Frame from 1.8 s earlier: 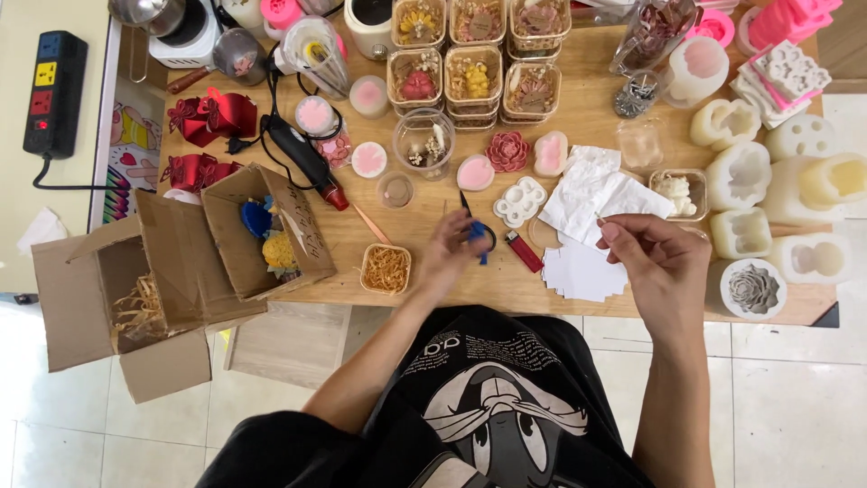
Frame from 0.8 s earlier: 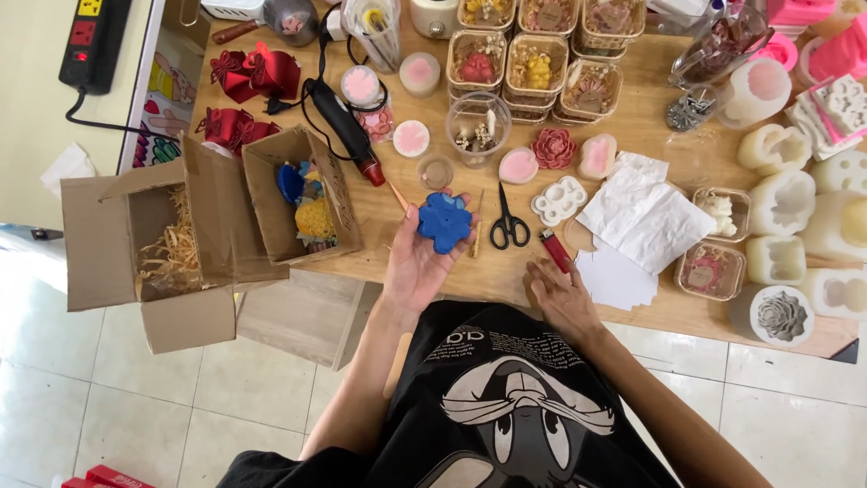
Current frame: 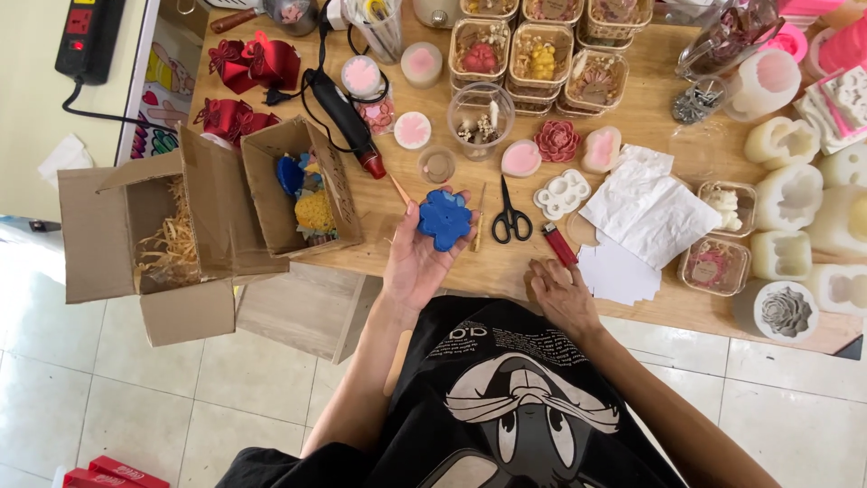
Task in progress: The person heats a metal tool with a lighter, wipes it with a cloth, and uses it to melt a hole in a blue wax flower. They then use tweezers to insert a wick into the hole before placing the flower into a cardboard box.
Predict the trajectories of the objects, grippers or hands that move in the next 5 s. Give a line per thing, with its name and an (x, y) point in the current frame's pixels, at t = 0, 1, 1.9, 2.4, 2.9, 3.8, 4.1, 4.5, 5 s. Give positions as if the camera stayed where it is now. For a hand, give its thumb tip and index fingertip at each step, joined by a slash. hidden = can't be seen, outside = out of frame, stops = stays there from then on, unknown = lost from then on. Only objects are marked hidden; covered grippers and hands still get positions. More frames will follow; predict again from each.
blue wax flower: (444, 218) (406, 207) (487, 238) (513, 244) (516, 248) (520, 249) (517, 248) (490, 234) (415, 227)
short candle wick: hidden (459, 256) (506, 246) hidden hidden hidden hidden (507, 235) (421, 220)
left hand: (408, 204)/(447, 191) (357, 198)/(411, 172) (445, 224)/(495, 187) (494, 244)/(522, 197) (497, 257)/(524, 195) (503, 258)/(529, 195) (502, 256)/(529, 194) (458, 236)/(494, 185) (364, 215)/(413, 195)
right hand: (545, 288)/(542, 277) (469, 259)/(459, 273) (524, 255)/(521, 237) (538, 259)/(539, 242) (539, 262)/(545, 240) (543, 256)/(551, 249) (541, 254)/(547, 246) (593, 232)/(614, 209) (496, 234)/(497, 221)

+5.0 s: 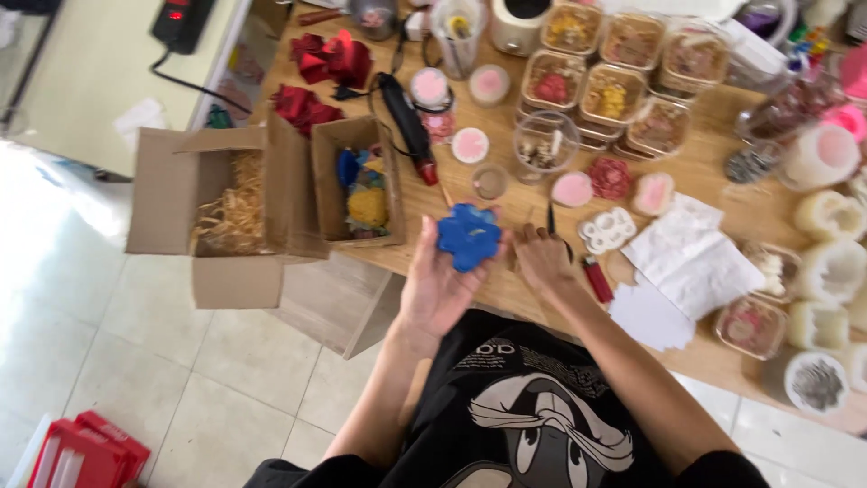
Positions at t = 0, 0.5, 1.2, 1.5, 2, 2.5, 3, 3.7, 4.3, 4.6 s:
blue wax flower: (469, 237) (485, 229) (592, 260) (607, 265) (591, 267) (589, 271) (591, 268) (601, 255) (621, 187) (633, 194)
wooden-handled metal awl: (515, 252) (560, 267) (758, 333) (772, 347) (794, 337) (753, 338) (754, 336) (761, 337) (858, 209) (835, 237)
short candle wick: (475, 232) (490, 224) (598, 274) (613, 282) (596, 277) (594, 288) (594, 284) (606, 268) (626, 195) (637, 203)
left hand: (423, 219)/(471, 207) (441, 202)/(493, 186) (554, 214)/(631, 223) (569, 218)/(644, 237) (555, 215)/(634, 234) (557, 223)/(630, 251) (556, 221)/(630, 250) (568, 208)/(641, 233) (586, 136)/(672, 142) (600, 141)/(676, 156)
right hand: (525, 258)/(527, 245) (565, 240)/(569, 234) (722, 315)/(716, 304) (734, 328)/(729, 317) (767, 324)/(747, 312) (715, 321)/(710, 309) (716, 320)/(710, 308) (719, 317)/(718, 301) (815, 202)/(817, 173) (820, 230)/(800, 216)

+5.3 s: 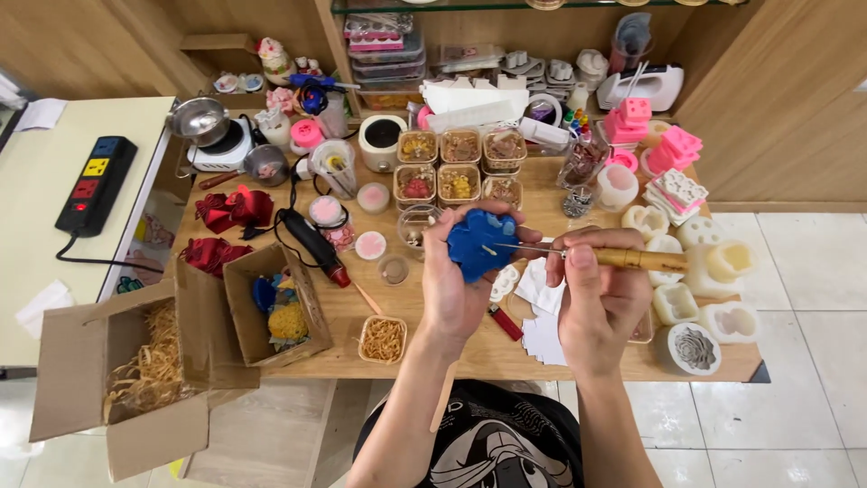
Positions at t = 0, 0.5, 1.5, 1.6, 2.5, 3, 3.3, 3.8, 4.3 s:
wooden-handled metal awl: (601, 256) (600, 267) (562, 301) (555, 303) (610, 306) (560, 247) (567, 241) (598, 278) (589, 268)
left hand: (445, 214)/(500, 212) (452, 215)/(509, 216) (450, 215)/(505, 216) (448, 215)/(503, 213) (438, 211)/(486, 194) (528, 252)/(456, 188) (524, 253)/(444, 184) (523, 245)/(450, 187) (522, 247)/(458, 196)
right hand: (580, 251)/(578, 242) (567, 261)/(572, 250) (529, 281)/(542, 274) (520, 283)/(535, 275) (567, 280)/(577, 257) (548, 232)/(535, 222) (563, 232)/(540, 217) (568, 273)/(569, 265) (553, 260)/(557, 258)

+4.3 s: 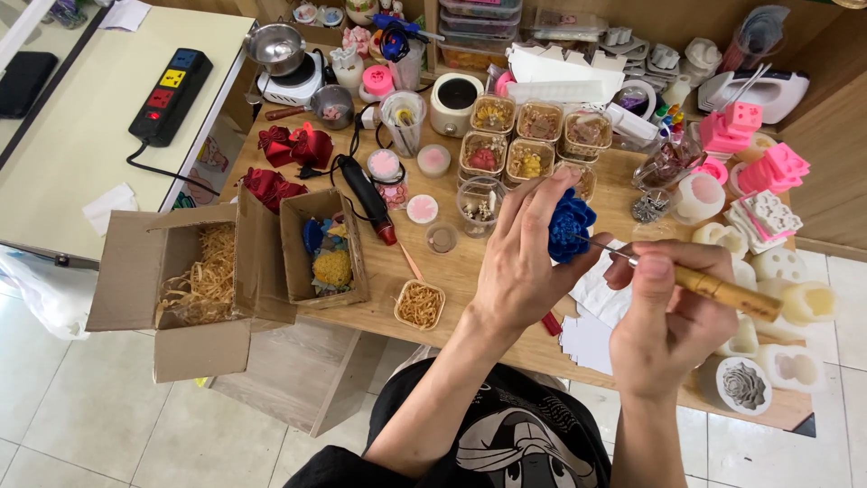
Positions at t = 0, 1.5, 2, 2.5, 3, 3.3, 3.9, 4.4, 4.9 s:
blue wax flower: (569, 226) (539, 215) (549, 222) stops
wooden-handled metal awl: (688, 278) (678, 260) (669, 275) (666, 271) (674, 284) (681, 287) (648, 290) (640, 288) (656, 292)
short candle wick: hidden (544, 219) (551, 231) (552, 233) (556, 228) (564, 227) (564, 223) stops
left hand: (607, 240)/(558, 173) (500, 177)/(557, 167) (512, 180)/(574, 169) (516, 182)/(574, 172) (513, 183)/(566, 162) (525, 187)/(570, 164) (514, 186)/(564, 172) stops
right hand: (651, 261)/(647, 259) (658, 247)/(643, 249) (636, 261)/(629, 255) (630, 254)/(625, 251) (638, 267)/(636, 260) (649, 270)/(645, 260) (611, 268)/(626, 259) (604, 267)/(619, 264) (620, 272)/(631, 265)

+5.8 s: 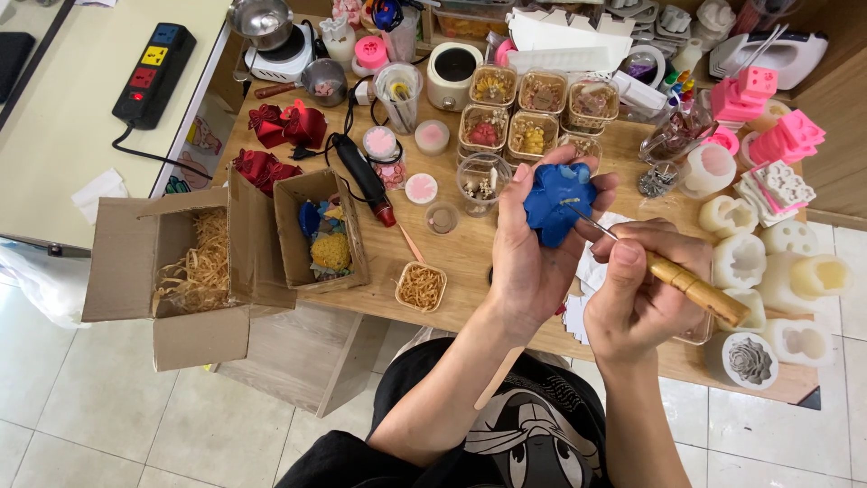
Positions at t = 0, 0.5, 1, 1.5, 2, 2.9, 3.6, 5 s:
blue wax flower: (559, 202) (561, 203) (560, 202) (561, 204) (559, 204) (547, 202) (510, 196) (331, 241)
wooden-handled metal awl: (660, 267) (664, 275) (668, 272) (668, 265) (669, 263) (644, 244) (599, 233) (390, 196)
short candle wick: (570, 201) (571, 202) (568, 202) (566, 204) (563, 205) (554, 203) (516, 196) hidden
left hand: (514, 167)/(567, 156) (515, 166)/(570, 154) (515, 164)/(570, 153) (517, 166)/(570, 157) (516, 168)/(567, 158) (514, 175)/(547, 152) (475, 173)/(509, 150) (361, 237)/(303, 201)
right hand: (624, 247)/(637, 243) (627, 254)/(639, 245) (629, 253)/(639, 243) (633, 249)/(638, 239) (635, 243)/(634, 239) (605, 222)/(608, 226) (583, 225)/(577, 213) (373, 197)/(376, 202)

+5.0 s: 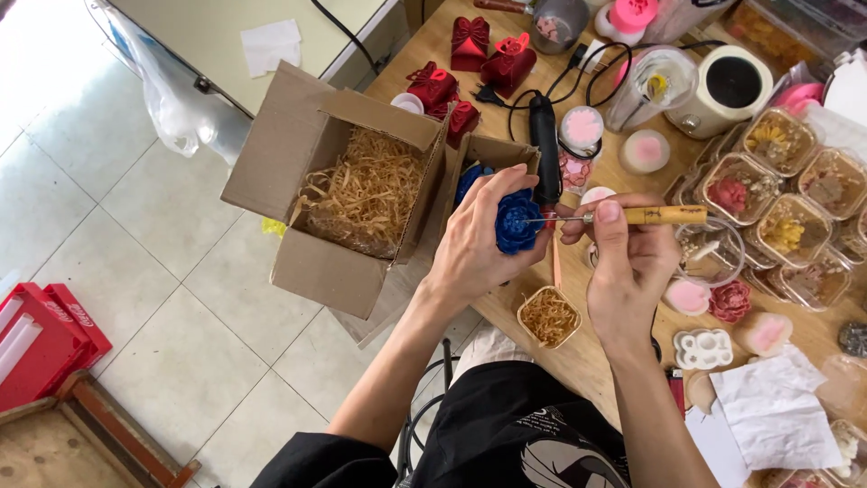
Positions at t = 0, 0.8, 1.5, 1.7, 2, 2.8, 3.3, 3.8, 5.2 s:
blue wax flower: (516, 222) (536, 237) (543, 258) (542, 258) (540, 253) (490, 213) (520, 217) (530, 216) (531, 213)
wooden-handled metal awl: (630, 216) (639, 191) (592, 186) (593, 184) (606, 180) (647, 214) (624, 250) (619, 256) (614, 242)
short candle wick: hidden hidden hidden hidden hidden (495, 214) (525, 216) (536, 215) (536, 213)
left hand: (547, 231)/(518, 162) (562, 262)/(545, 172) (567, 285)/(562, 192) (565, 284)/(562, 192) (564, 279)/(557, 186) (464, 182)/(506, 181) (484, 187)/(534, 179) (494, 184)/(542, 175) (506, 183)/(541, 164)
right hand: (608, 206)/(599, 209) (626, 184)/(613, 189) (588, 170)/(574, 190) (593, 164)/(578, 186) (605, 167)/(589, 187) (620, 208)/(615, 197) (597, 238)/(601, 230) (592, 245)/(600, 234) (578, 231)/(581, 224)

